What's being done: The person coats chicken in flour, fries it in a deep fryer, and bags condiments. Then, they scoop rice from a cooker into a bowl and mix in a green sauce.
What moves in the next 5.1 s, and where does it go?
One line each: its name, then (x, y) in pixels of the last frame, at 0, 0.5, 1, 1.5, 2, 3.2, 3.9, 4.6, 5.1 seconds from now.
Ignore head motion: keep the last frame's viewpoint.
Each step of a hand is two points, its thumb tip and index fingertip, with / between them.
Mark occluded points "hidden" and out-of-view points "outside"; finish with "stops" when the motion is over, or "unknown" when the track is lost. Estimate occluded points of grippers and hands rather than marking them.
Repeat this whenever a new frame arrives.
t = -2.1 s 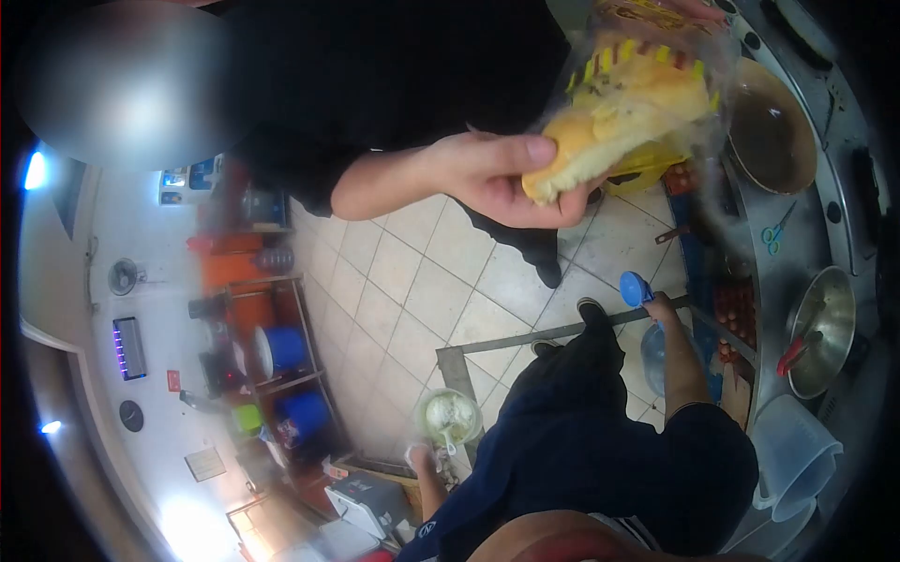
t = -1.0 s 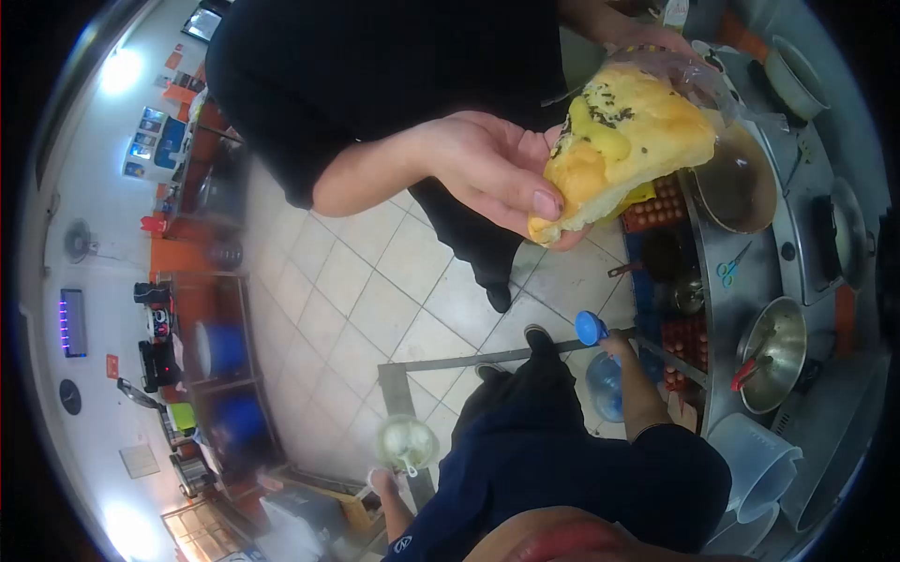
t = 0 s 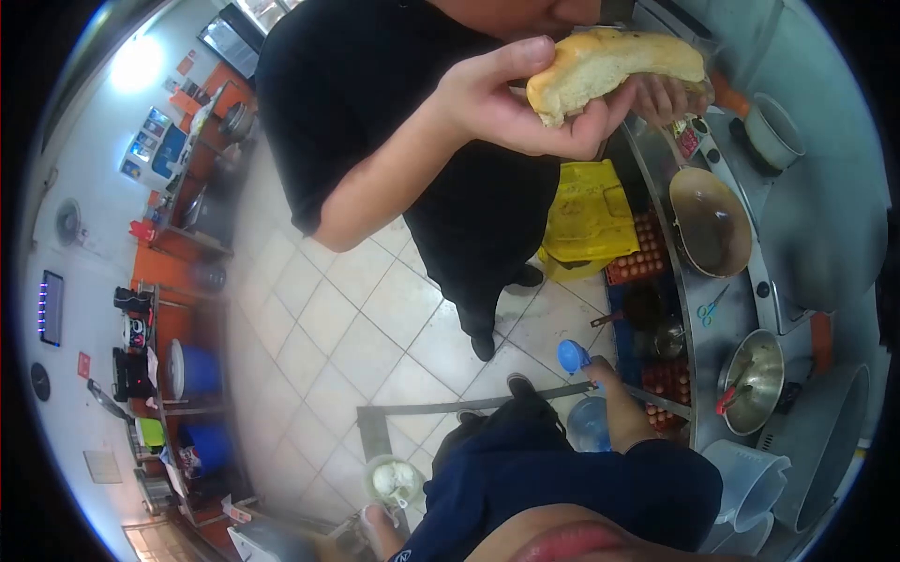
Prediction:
translucent bowl of rice: (395, 483) (382, 482) (357, 475) (307, 510) (244, 521) (159, 512) (157, 511) (162, 507) hidden
blue plastic rice scoop: (572, 357) (573, 359) (478, 380) (371, 394) (258, 414) (169, 467) (164, 471) hidden hidden
white rice paddle: (399, 497) (389, 494) (366, 492) (343, 488) (282, 509) (191, 516) (182, 510) hidden hidden
left hand: (389, 506)/(383, 509) (383, 507)/(376, 509) (369, 470)/(370, 471) (338, 500)/(341, 500) (283, 517)/(285, 516) (192, 524)/(192, 523) (184, 516)/(187, 516) (215, 508)/(223, 510) (230, 480)/(237, 479)
right hand: (582, 368)/(588, 375) (582, 371)/(587, 376) (513, 267)/(516, 247) (367, 399)/(375, 392) (262, 413)/(265, 408) (169, 464)/(167, 461) (167, 470)/(164, 468) (183, 532)/(184, 536) (244, 510)/(248, 511)

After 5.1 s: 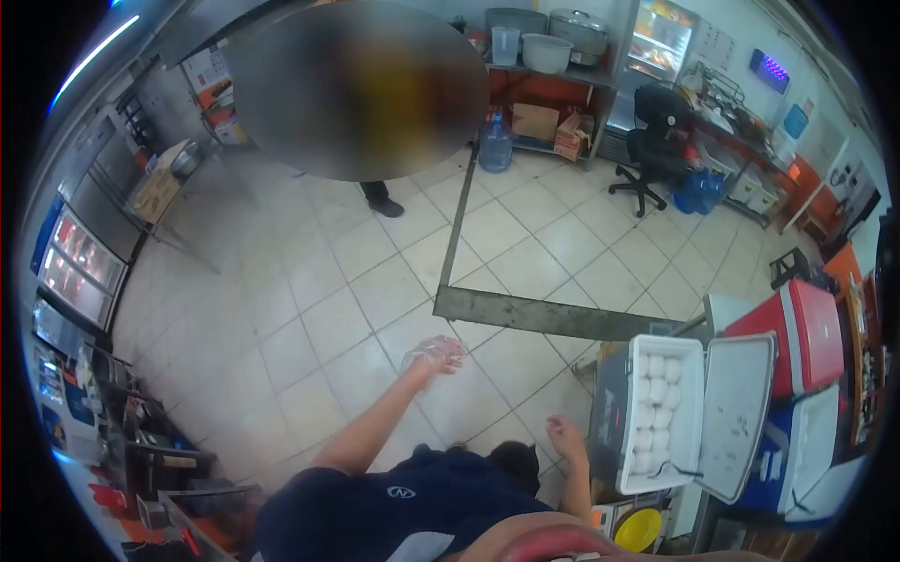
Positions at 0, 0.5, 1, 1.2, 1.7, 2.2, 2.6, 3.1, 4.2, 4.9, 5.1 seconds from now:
square container of green sauce: hidden hidden hidden hidden hidden (796, 428) (796, 428) (796, 429) (826, 394) (829, 474) (815, 499)
long lime-green spoon: hidden hidden hidden hidden hidden (809, 396) (809, 396) (808, 399) (833, 400) hidden hidden
left hand: (459, 344)/(460, 343) (416, 329)/(414, 326) (482, 234)/(480, 234) (549, 175)/(548, 176) (649, 179)/(646, 183) (729, 221)/(725, 224) (799, 292)/(795, 295) (805, 336)/(801, 338) (821, 392)/(823, 409) (830, 464)/(825, 483) (817, 485)/(811, 502)
right hand: (549, 427)/(550, 419) (600, 284)/(599, 282) (640, 246)/(640, 250) (663, 237)/(661, 241) (734, 240)/(733, 243) (779, 277)/(778, 279) (812, 342)/(810, 345) (800, 416)/(790, 427) (826, 388)/(824, 385) unknown

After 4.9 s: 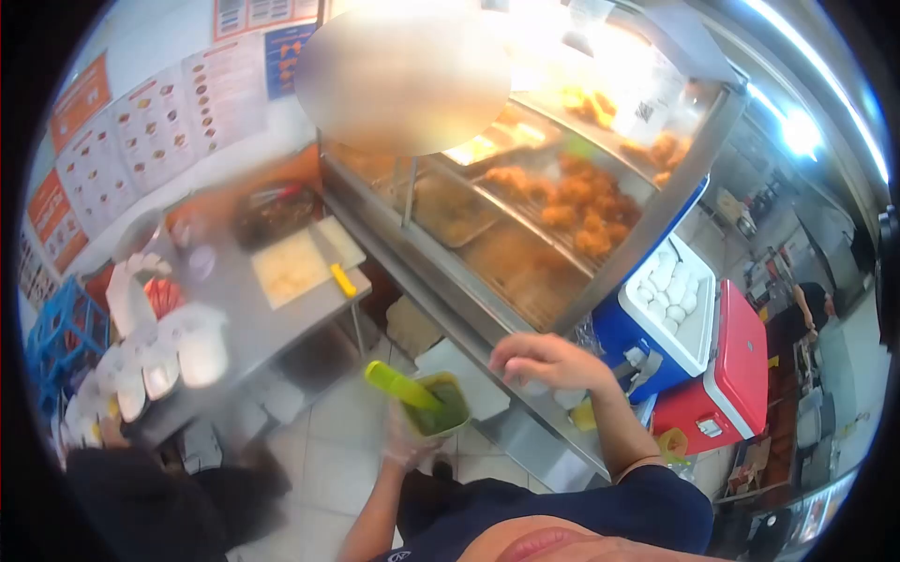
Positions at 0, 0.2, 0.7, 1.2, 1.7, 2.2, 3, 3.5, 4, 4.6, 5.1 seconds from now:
square container of green sauce: (436, 406) (391, 364) (356, 288) (370, 270) (395, 293) (498, 413) outside (745, 530) (763, 452) (780, 380) (778, 353)
long lime-green spoon: (402, 388) (357, 339) (327, 249) (355, 235) (390, 259) (512, 380) (722, 554) (776, 510) (797, 434) (799, 371) (802, 343)
left hand: (453, 431)/(424, 387) (407, 398)/(390, 360) (359, 314)/(357, 285) (369, 301)/(376, 272) (386, 323)/(404, 289) (470, 436)/(498, 384) outside/(704, 554) (735, 530)/(746, 515) (756, 461)/(759, 442) (777, 388)/(779, 375) (777, 359)/(776, 348)
right hand: (513, 364)/(502, 355) (535, 232)/(557, 179) (435, 202)/(466, 170) (458, 502)/(453, 513) (450, 479)/(440, 490) (522, 528)/(522, 512) outside/(734, 561) (765, 521)/(767, 516) (786, 445)/(784, 443) (790, 379)/(789, 380) (791, 351)/(790, 354)

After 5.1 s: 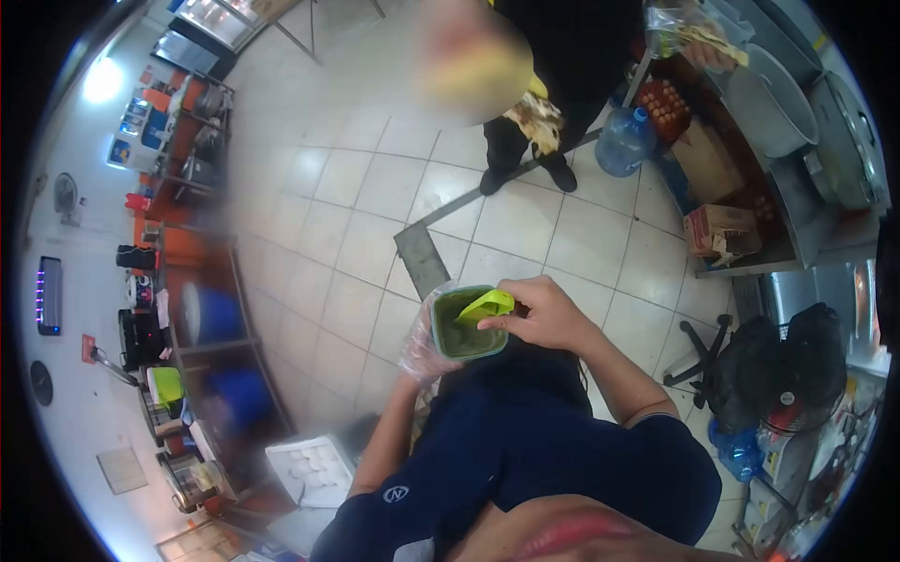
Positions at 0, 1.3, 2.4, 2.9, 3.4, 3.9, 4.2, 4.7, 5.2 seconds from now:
square container of green sauce: (468, 323) hidden (471, 252) (467, 215) (348, 259) (282, 273) (282, 246) (280, 220) (263, 258)
long lime-green spoon: (485, 306) hidden (491, 222) (480, 193) (324, 248) (283, 243) (281, 216) (283, 190) (260, 225)
piece of bread with chocolate sprinkles: (536, 119) (536, 119) (536, 119) (536, 119) (536, 119) (536, 119) (536, 119) (385, 116) (369, 174)
left hand: (477, 355)/(451, 297) (440, 325)/(415, 276) (478, 287)/(463, 230) (483, 245)/(464, 193) (366, 281)/(342, 247) (298, 289)/(283, 259) (296, 267)/(281, 241) (299, 235)/(283, 211) (273, 280)/(253, 256)
right hand: (486, 328)/(501, 312) (471, 250)/(463, 229) (490, 238)/(498, 229) (475, 206)/(487, 196) (325, 257)/(331, 242) (430, 295)/(437, 298) (406, 279)/(414, 281) (403, 71)/(385, 81) (353, 146)/(343, 148)

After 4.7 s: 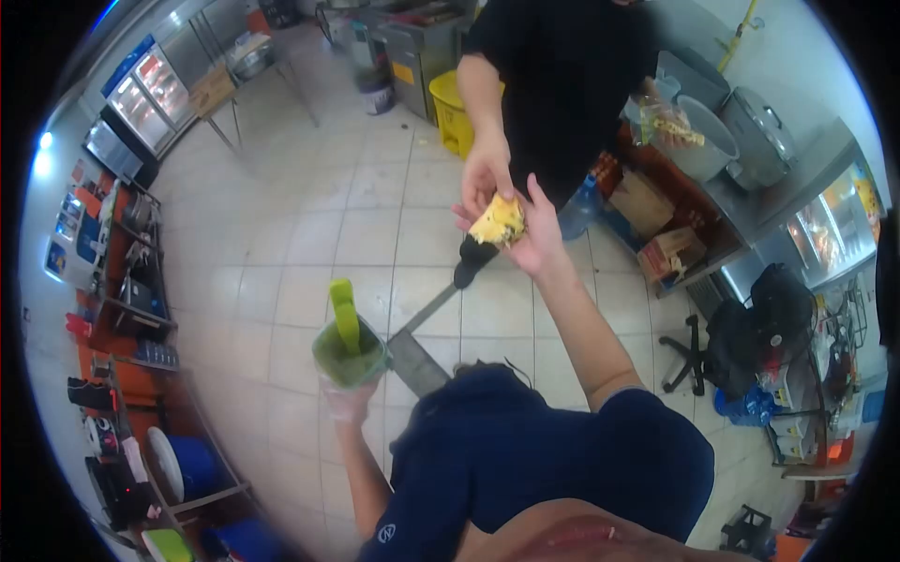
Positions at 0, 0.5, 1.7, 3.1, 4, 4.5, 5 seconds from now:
square container of green sauce: (350, 353) (328, 404) outside (144, 522) (158, 538) outside outside
long lime-green spoon: (345, 315) (318, 363) outside (141, 514) (141, 529) outside outside
piece of bread with chocolate sprinkles: (498, 221) (481, 275) (191, 537) (137, 462) stops
left hand: (385, 367)/(349, 342) (354, 426)/(307, 403) outside (142, 522)/(146, 518) (160, 539)/(160, 542) outside outside
right hand: (530, 175)/(486, 183) (476, 254)/(441, 257) (170, 532)/(179, 542) (125, 451)/(127, 449) (135, 522)/(136, 522) outside outside

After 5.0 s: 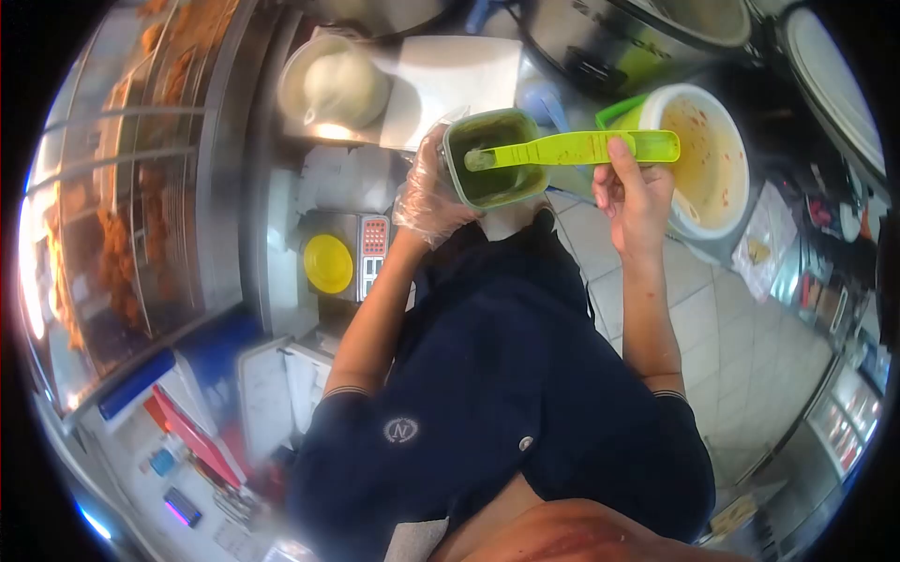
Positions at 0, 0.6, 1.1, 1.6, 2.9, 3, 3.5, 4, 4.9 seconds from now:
square container of green sauce: (495, 159) (172, 188) (145, 189) (127, 192) (165, 118) (179, 114) (203, 121) (233, 145) (224, 169)
long lime-green spoon: (577, 149) (246, 76) (238, 80) (172, 159) (275, 55) (279, 51) (200, 123) (226, 145) (227, 150)
left hand: (493, 203)/(454, 128) (336, 193)/(303, 152) (287, 193)/(262, 159) (265, 169)/(228, 145) (272, 117)/(267, 101) (288, 115)/(270, 97) (305, 111)/(273, 97) (320, 124)/(283, 118) (325, 262)/(315, 260)
right hand: (617, 145)/(606, 161) (346, 32)/(351, 44) (300, 53)/(312, 56) (222, 138)/(227, 136) (316, 46)/(326, 53) (308, 42)/(318, 48) (263, 68)/(268, 45) (361, 68)/(367, 47) (293, 217)/(292, 214)

